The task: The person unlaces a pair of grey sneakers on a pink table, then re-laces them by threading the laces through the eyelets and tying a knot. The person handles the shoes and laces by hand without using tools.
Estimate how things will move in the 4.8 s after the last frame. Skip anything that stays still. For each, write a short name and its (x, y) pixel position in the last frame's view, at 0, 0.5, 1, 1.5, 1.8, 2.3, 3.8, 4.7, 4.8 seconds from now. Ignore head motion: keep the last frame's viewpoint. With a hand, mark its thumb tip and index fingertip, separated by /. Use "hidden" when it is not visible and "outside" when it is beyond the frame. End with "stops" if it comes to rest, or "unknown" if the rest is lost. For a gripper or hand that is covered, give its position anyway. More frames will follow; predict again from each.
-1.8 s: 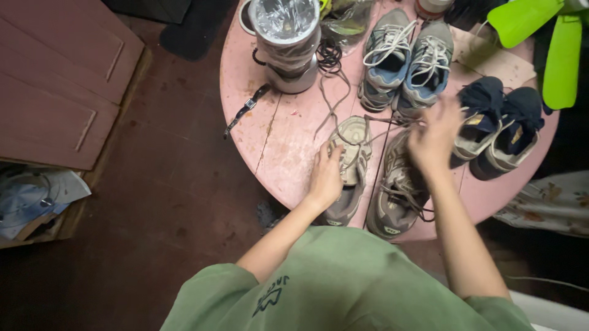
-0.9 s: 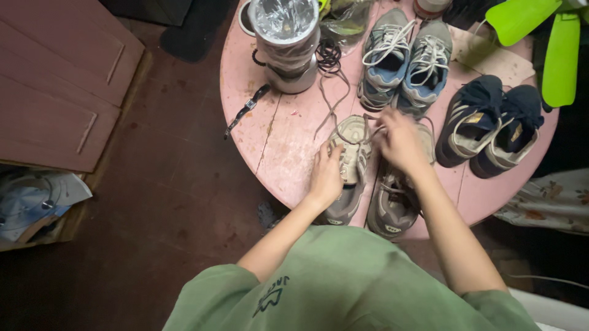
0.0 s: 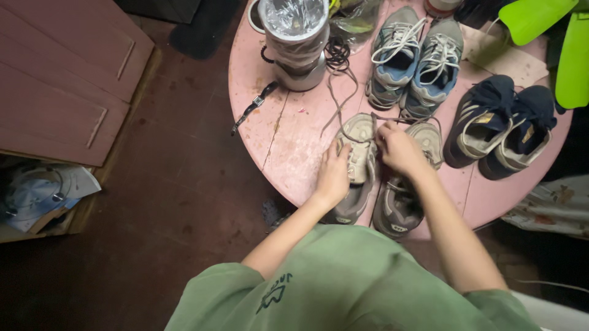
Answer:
brown shoelace: (361, 141) (365, 145) (362, 146) (363, 147) (358, 144) (373, 123) (359, 142) (356, 146) (356, 146)
right hand: (381, 142)/(381, 138) (389, 146)/(386, 141) (372, 152)/(382, 143) (372, 152)/(373, 148) (374, 149)/(375, 148) (396, 138)/(396, 132) (370, 144)/(369, 136) (363, 149)/(369, 142) (361, 153)/(369, 146)

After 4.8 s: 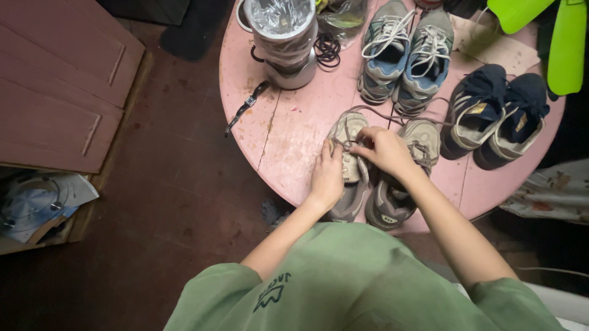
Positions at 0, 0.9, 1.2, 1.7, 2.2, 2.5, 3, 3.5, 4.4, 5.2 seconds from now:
brown shoelace: (350, 143) (392, 114) (431, 95) (388, 111) stops
left hand: (333, 171)/(337, 144) (334, 173)/(339, 143) (336, 172)/(340, 143) (338, 110)/(336, 97) (333, 109)/(328, 97) (349, 114)/(352, 114) (330, 107)/(330, 108) (336, 107)/(335, 107) (347, 126)/(346, 107) (328, 166)/(342, 141)
right hand: (356, 149)/(363, 141) (418, 91)/(414, 97) (468, 67)/(463, 76) (353, 154)/(381, 123) (356, 153)/(382, 125) (355, 154)/(381, 126) (354, 154)/(378, 126) (353, 155)/(375, 127) (395, 115)/(396, 103) (347, 174)/(351, 161)

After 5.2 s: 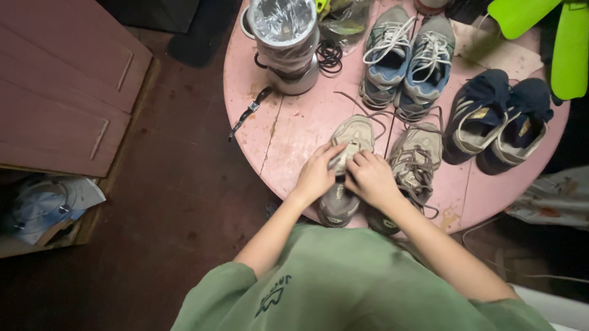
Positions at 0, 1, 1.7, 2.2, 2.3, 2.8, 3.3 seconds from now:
grey-beige sneaker: (344, 171) (324, 161) stops
brown shoelace: (382, 117) (382, 117) (382, 117) (382, 117) (384, 131) (394, 132) (359, 229)
left hand: (329, 170)/(342, 145) (304, 159)/(305, 137) (316, 150)/(296, 122) (400, 141)/(400, 110) (399, 139)/(399, 109) (392, 94)/(395, 95) (316, 23)/(361, 51)
right hand: (347, 179)/(350, 165) (395, 127)/(404, 107) (445, 162)/(413, 134) (465, 182)/(438, 153) (455, 186)/(436, 161) (431, 182)/(439, 168) (341, 128)/(340, 130)

